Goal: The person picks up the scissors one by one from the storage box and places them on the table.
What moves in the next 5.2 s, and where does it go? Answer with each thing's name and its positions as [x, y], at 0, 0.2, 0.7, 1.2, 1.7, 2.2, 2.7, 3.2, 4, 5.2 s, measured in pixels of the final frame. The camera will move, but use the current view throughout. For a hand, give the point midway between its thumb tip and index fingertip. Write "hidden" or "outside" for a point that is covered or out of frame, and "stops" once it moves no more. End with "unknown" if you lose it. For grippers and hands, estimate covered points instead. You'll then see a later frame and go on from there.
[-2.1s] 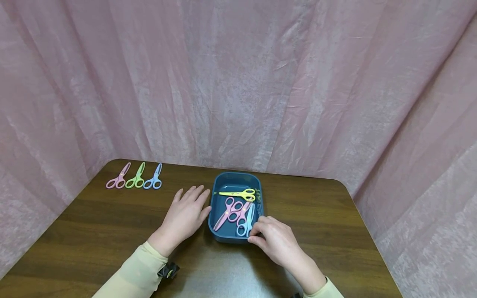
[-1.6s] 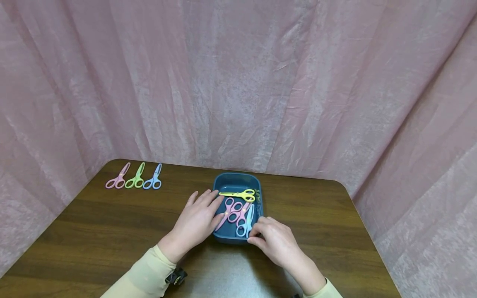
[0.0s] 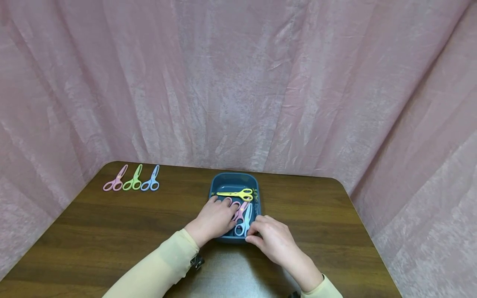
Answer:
pink safety scissors: [240, 213] [240, 213] [240, 213] [240, 213] [239, 210] [239, 209] [238, 208] [239, 208] [239, 208] [230, 205]
pink safety scissors: [231, 203] [231, 203] [231, 203] [232, 204] [230, 228] stops

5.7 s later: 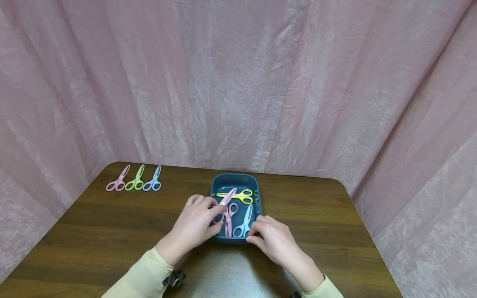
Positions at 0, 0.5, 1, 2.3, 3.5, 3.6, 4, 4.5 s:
pink safety scissors: [224, 203] [210, 201] [197, 201] [183, 210] [181, 213] stops
left hand: [222, 216] [209, 215] [196, 214] [182, 220] [183, 225] [183, 225] [184, 230] [184, 234]

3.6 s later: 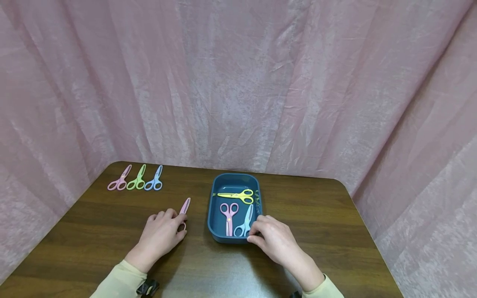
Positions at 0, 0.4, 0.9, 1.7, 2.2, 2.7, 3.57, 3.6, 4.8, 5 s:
pink safety scissors: [183, 212] [182, 213] [181, 214] [183, 210] [184, 205] [183, 199] [179, 188] [179, 188] [174, 179] [173, 179]
left hand: [184, 224] [185, 229] [185, 234] [187, 228] [187, 223] [187, 215] [186, 202] [186, 201] [182, 191] [181, 190]

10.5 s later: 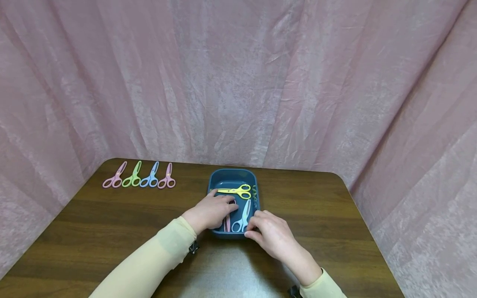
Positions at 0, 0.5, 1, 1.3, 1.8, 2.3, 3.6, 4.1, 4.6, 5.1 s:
pink safety scissors: [227, 218] [227, 218] [227, 219] [226, 218] [227, 220] [228, 217] [220, 204] [202, 203] [193, 205] [181, 207]
left hand: [230, 211] [230, 211] [228, 210] [228, 208] [228, 209] [228, 207] [214, 195] [196, 196] [188, 198] [177, 201]

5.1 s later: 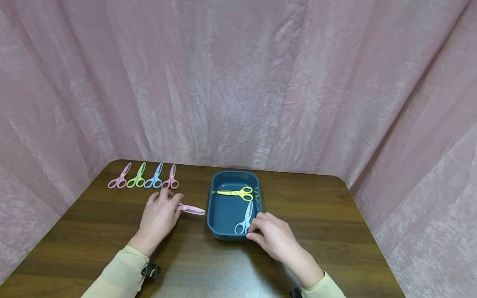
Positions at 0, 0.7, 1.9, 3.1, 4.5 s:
left hand: [180, 202] [177, 210] [178, 222] [187, 233] [191, 238]

